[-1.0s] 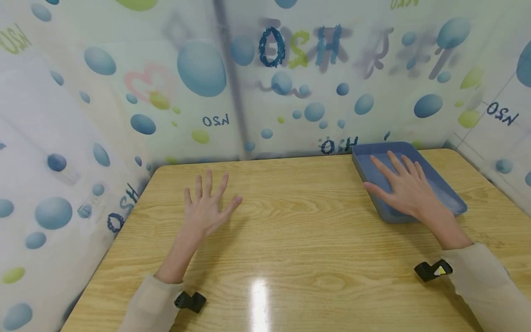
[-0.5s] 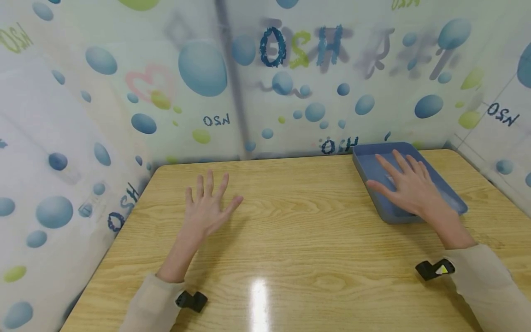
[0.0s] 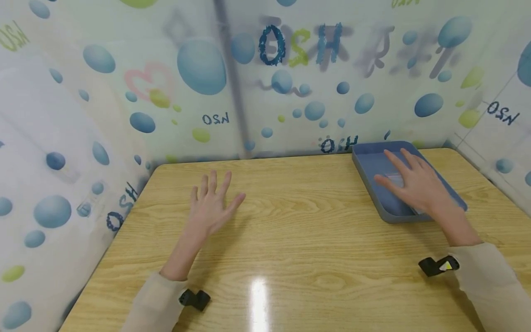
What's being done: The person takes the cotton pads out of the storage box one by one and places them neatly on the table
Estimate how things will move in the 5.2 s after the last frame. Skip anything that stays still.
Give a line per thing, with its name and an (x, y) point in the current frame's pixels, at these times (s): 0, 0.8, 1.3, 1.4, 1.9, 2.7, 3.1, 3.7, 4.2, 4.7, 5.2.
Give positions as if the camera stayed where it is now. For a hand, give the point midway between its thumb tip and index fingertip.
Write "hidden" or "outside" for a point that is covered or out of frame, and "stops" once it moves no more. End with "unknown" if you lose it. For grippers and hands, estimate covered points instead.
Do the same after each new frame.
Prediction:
blue plastic storage box: (405, 179) (405, 179) (405, 179) (405, 179) (405, 179) (405, 180) (399, 179) (388, 179) (377, 179) (368, 180) (359, 180)
right hand: (378, 165) (403, 158) (417, 161) (420, 162) (434, 167) (438, 178) (431, 179) (417, 180) (405, 181) (395, 183) (386, 184)

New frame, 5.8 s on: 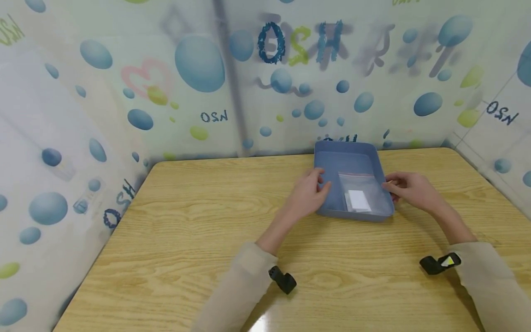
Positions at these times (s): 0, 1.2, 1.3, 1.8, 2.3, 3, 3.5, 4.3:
cotton pad in clear zip bag: (358, 193) (358, 193) (358, 193) (358, 192) (358, 192) (355, 191) (352, 186) (345, 181)
left hand: (323, 177) (341, 186) (342, 190) (347, 189) (345, 188) (344, 185) (340, 177) (334, 168)

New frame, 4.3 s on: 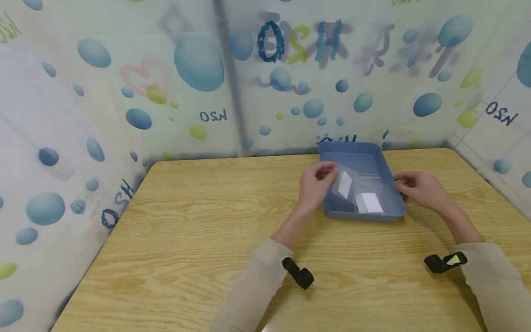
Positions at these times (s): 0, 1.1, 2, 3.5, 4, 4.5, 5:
cotton pad in clear zip bag: (344, 182) (331, 170) (316, 166) (311, 178) stops
left hand: (334, 168) (317, 158) (304, 155) (294, 174) (292, 176) (289, 177) (288, 179)

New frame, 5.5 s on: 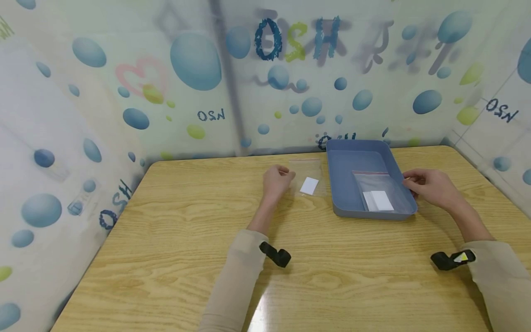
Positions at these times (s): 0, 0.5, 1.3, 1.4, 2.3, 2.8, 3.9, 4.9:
left hand: (287, 172) (294, 168) (310, 165) (312, 165) (329, 169) (338, 173) (351, 179) (357, 184)

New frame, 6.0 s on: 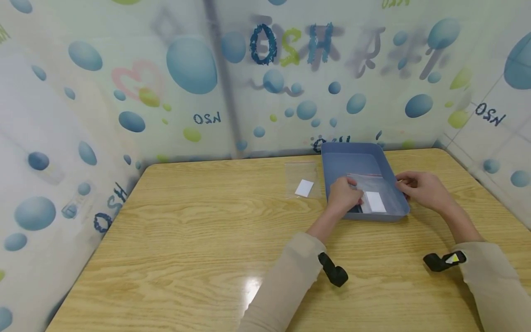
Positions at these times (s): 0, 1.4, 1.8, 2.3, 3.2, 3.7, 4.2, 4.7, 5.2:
cotton pad in clear zip bag: (369, 194) (371, 186) (370, 184) (364, 181) (343, 176) (331, 177) (318, 175) (311, 175) (304, 174)
left hand: (356, 190) (358, 180) (356, 178) (349, 176) (327, 172) (315, 172) (303, 170) (295, 171) (288, 170)

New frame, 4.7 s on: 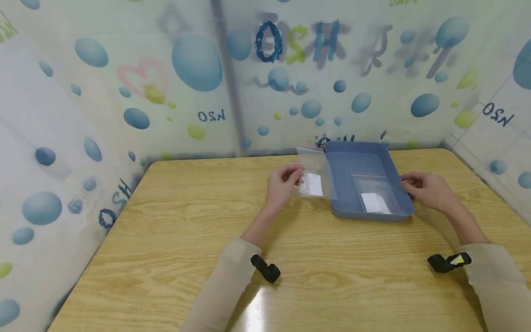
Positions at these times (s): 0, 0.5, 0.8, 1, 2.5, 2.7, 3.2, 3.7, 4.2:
cotton pad in clear zip bag: (315, 174) (308, 173) (304, 173) (301, 171) (272, 172) (270, 173) (266, 177) (269, 180) (272, 181)
left hand: (299, 169) (292, 169) (288, 167) (284, 166) (258, 165) (256, 166) (252, 170) (252, 175) (253, 176)

